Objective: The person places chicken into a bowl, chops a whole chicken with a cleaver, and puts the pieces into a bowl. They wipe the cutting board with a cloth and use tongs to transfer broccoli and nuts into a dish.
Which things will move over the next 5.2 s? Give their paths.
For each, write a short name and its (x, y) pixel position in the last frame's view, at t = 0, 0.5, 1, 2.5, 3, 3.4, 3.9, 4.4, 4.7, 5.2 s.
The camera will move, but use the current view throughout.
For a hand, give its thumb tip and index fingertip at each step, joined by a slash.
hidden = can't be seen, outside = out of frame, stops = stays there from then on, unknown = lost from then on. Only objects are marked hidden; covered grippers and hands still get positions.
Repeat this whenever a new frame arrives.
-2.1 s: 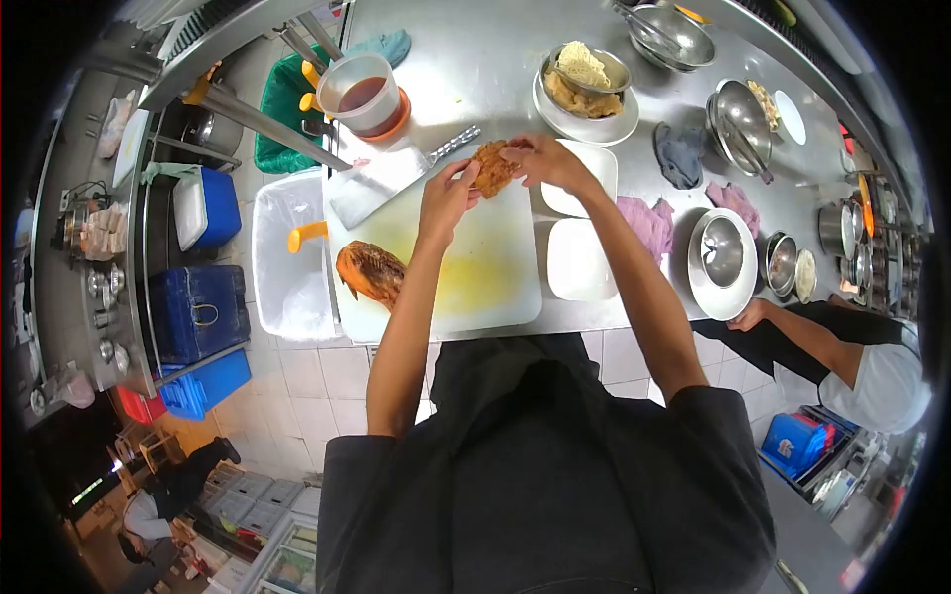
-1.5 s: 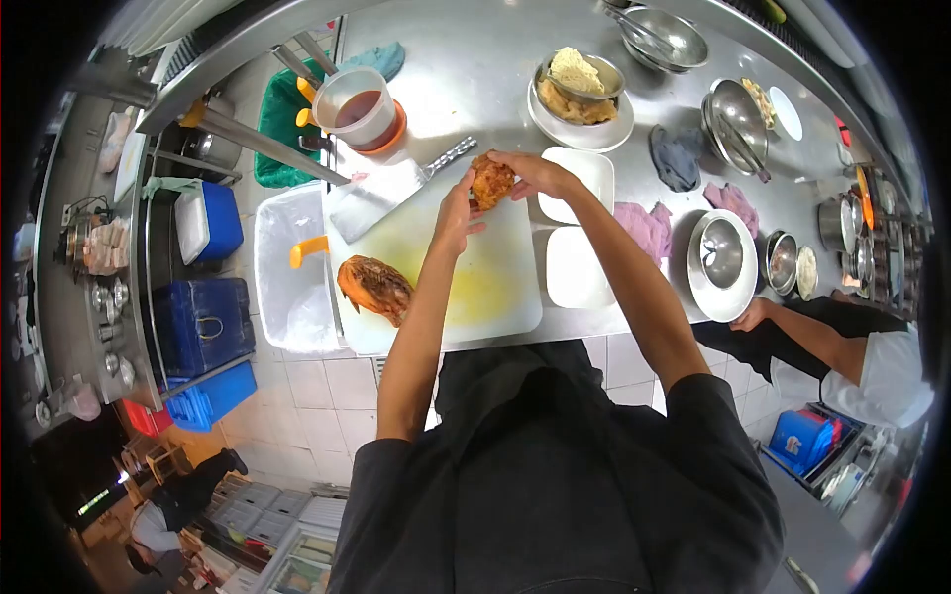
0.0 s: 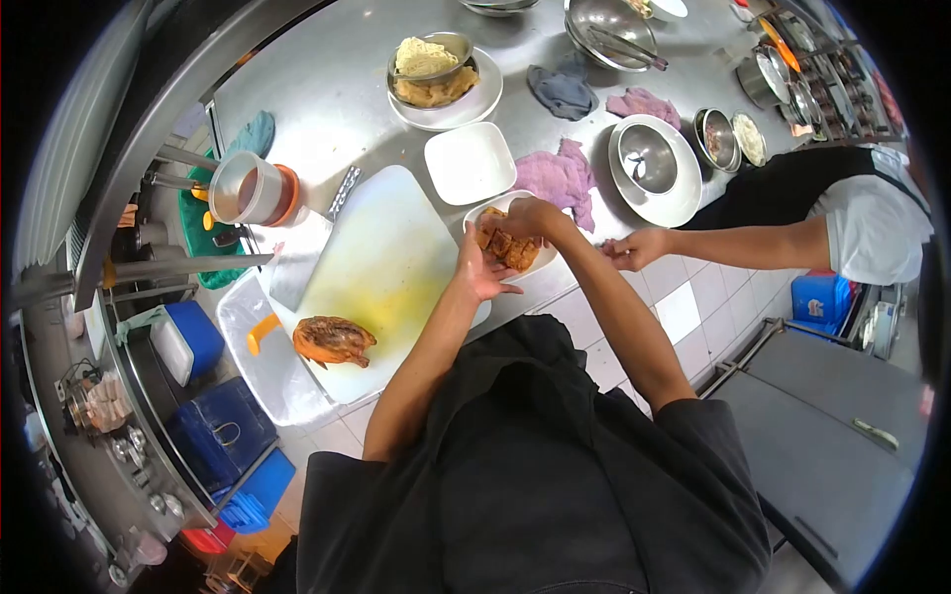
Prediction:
steel-handled cleaver: (308, 245) (308, 245) (308, 245) (308, 245) (310, 271) (236, 335) (225, 312) (252, 305) (235, 278) (235, 278)
left hand: (468, 213)/(501, 246) (475, 245)/(484, 263) (484, 245)/(472, 227) (327, 324)/(304, 315) (247, 410)/(238, 409) (196, 375)/(190, 372) (256, 402)/(251, 399) (306, 358)/(297, 349) (297, 336)/(294, 334) (286, 331)/(297, 340)
right hand: (478, 216)/(520, 226) (513, 180)/(534, 184) (493, 189)/(487, 182) (364, 213)/(330, 202) (356, 245)/(352, 231) (248, 341)/(260, 346) (223, 329)/(232, 333) (229, 296)/(235, 295) (279, 286)/(280, 276) (438, 271)/(462, 244)

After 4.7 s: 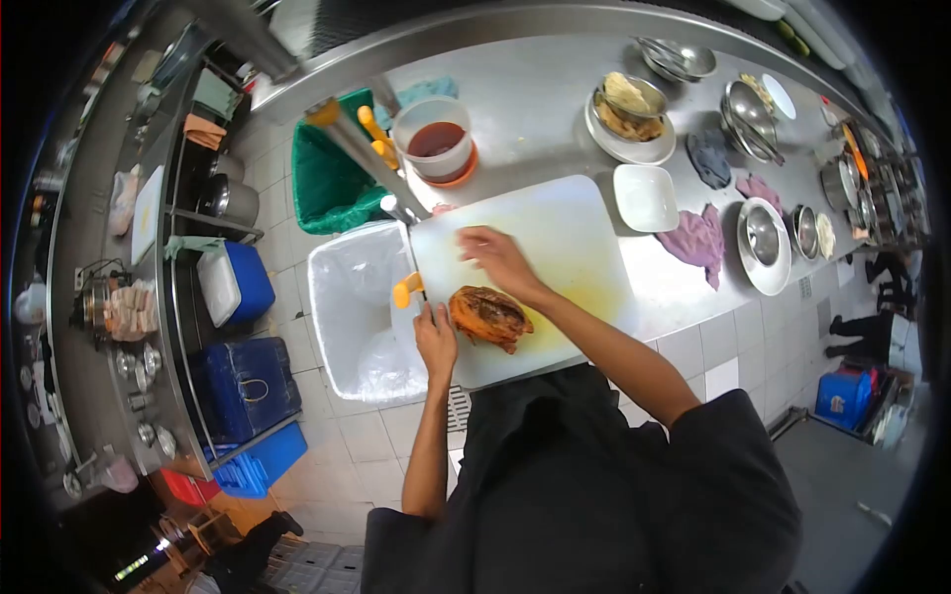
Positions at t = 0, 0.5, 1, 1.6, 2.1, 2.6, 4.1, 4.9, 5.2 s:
roast half chicken: (489, 316) (489, 316) (489, 316) (489, 316) (489, 316) (489, 316) (503, 317) (499, 285) (551, 291)
large purple cloth: (695, 241) (695, 241) (695, 241) (693, 282) (700, 248) stops
left hand: (442, 303)/(429, 301) (428, 295)/(429, 309) (438, 303)/(433, 303) (710, 272)/(697, 258) (609, 302)/(618, 295) (395, 178)/(382, 166) (493, 342)/(519, 292) (521, 268)/(472, 251) (571, 262)/(569, 225)
right hand: (466, 241)/(463, 233) (602, 281)/(625, 264) (629, 273)/(647, 261) (708, 283)/(704, 280) (722, 252)/(731, 239) (636, 287)/(636, 282) (660, 344)/(654, 325) (637, 341)/(633, 327) (639, 335)/(637, 326)

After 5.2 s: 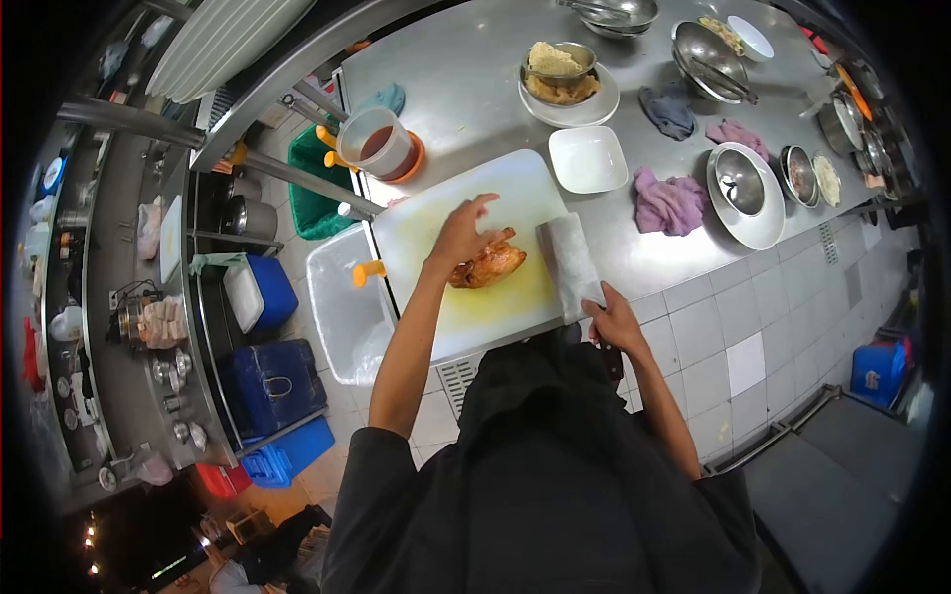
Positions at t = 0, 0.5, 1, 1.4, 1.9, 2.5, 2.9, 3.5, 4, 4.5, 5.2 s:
dark-handled cleaver: (574, 272) (523, 278) (513, 273) (498, 279) (514, 278) (484, 281) (466, 271) (492, 303) (487, 297) (479, 283) (576, 296)
roast half chicken: (487, 263) (471, 264) (470, 252) (473, 249) (479, 249) (479, 248) (479, 248) (462, 240) (462, 240) (462, 240) (503, 245)
left hand: (498, 232)/(493, 197) (469, 264)/(447, 247) (468, 259)/(441, 252) (470, 264)/(443, 256) (467, 254)/(440, 256) (458, 268)/(436, 256) (459, 268)/(436, 255) (437, 204)/(411, 179) (506, 246)/(509, 228) (442, 220)/(445, 209) (488, 257)/(488, 233)
right hand: (584, 300)/(588, 291) (548, 313)/(558, 308) (534, 314)/(545, 303) (527, 313)/(538, 304) (544, 314)/(551, 303) (516, 316)/(521, 305) (501, 315)/(501, 300) (502, 324)/(497, 306) (505, 322)/(498, 304) (505, 310)/(503, 294) (595, 331)/(602, 317)

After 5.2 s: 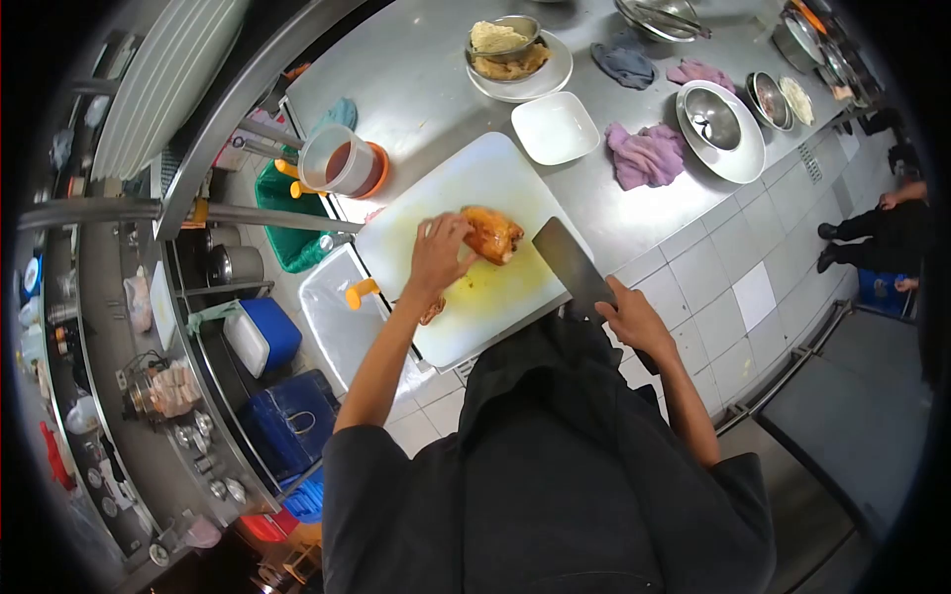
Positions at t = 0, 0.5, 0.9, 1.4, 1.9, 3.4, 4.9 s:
dark-handled cleaver: (574, 270) (567, 241) (564, 242) (560, 236) (556, 236) (480, 247) (552, 234)
roast half chicken: (489, 235) (517, 242) (516, 238) (517, 237) (514, 244) (473, 245) (454, 258)
left hand: (476, 250)/(471, 226) (520, 256)/(506, 229) (521, 249)/(506, 223) (527, 248)/(512, 221) (519, 254)/(508, 226) (508, 148)/(502, 122) (450, 223)/(434, 221)
right hand: (601, 302)/(605, 286) (576, 273)/(581, 262) (570, 273)/(576, 261) (581, 265)/(590, 244) (578, 267)/(584, 242) (496, 278)/(496, 258) (566, 267)/(577, 257)

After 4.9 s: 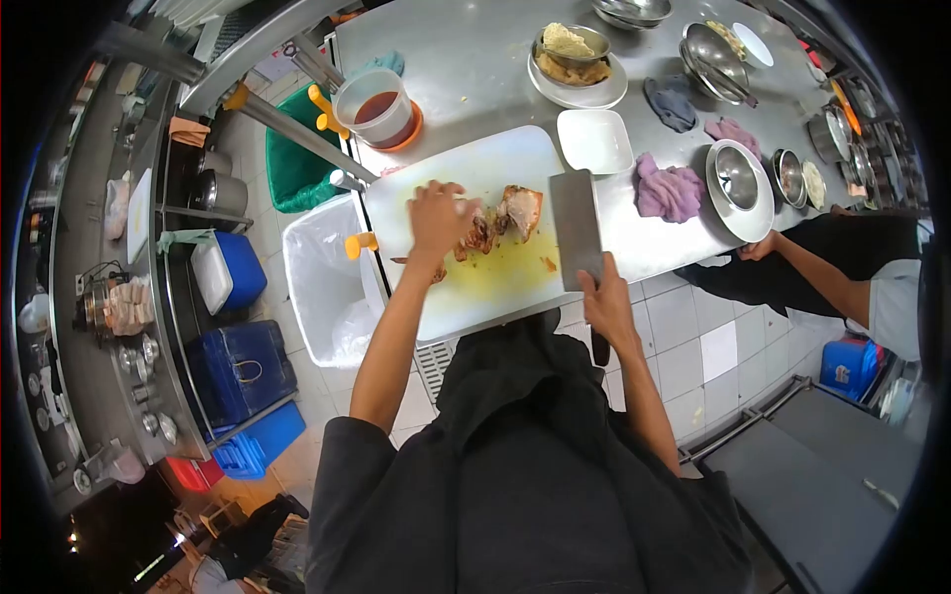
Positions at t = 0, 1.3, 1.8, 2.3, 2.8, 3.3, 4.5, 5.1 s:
dark-handled cleaver: (576, 235) (580, 263) (602, 256) (543, 231) (526, 213) (604, 240) (581, 230) (523, 228)
roast half chicken: (473, 232) (467, 227) (437, 212) stops
roast chicken leg piece: (520, 211) (520, 211) (532, 204) (515, 222) (515, 222) (515, 222) (526, 224) (503, 231)
left hand: (476, 197)/(459, 191) (458, 215)/(444, 209) (541, 216)/(513, 185) (431, 216)/(438, 179) (405, 232)/(393, 214) (517, 165)/(515, 149) (531, 242)/(523, 198) (495, 252)/(478, 223)
right hand: (582, 269)/(594, 263) (585, 298)/(596, 295) (610, 290)/(617, 284) (572, 268)/(577, 258) (557, 247)/(562, 234) (618, 277)/(628, 270) (589, 271)/(600, 262) (545, 270)/(553, 263)

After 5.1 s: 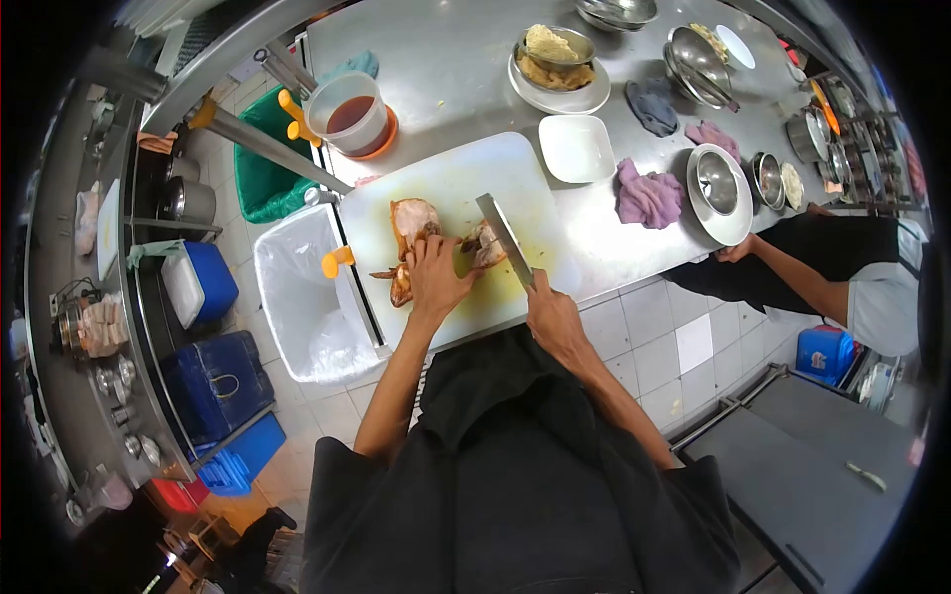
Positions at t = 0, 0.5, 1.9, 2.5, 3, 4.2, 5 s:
dark-handled cleaver: (507, 242) (492, 230) (489, 229) (491, 230) (475, 216) (522, 263) (518, 271)
left hand: (477, 266)/(459, 236) (476, 240)/(462, 217) (470, 238)/(468, 228) (480, 261)/(478, 245) (553, 216)/(551, 202) (483, 235)/(477, 215) (459, 222)/(454, 211)
right hand: (530, 285)/(538, 277) (517, 274)/(520, 266) (515, 273)/(517, 248) (517, 279)/(522, 250) (513, 293)/(512, 265) (547, 307)/(554, 299) (549, 314)/(551, 300)

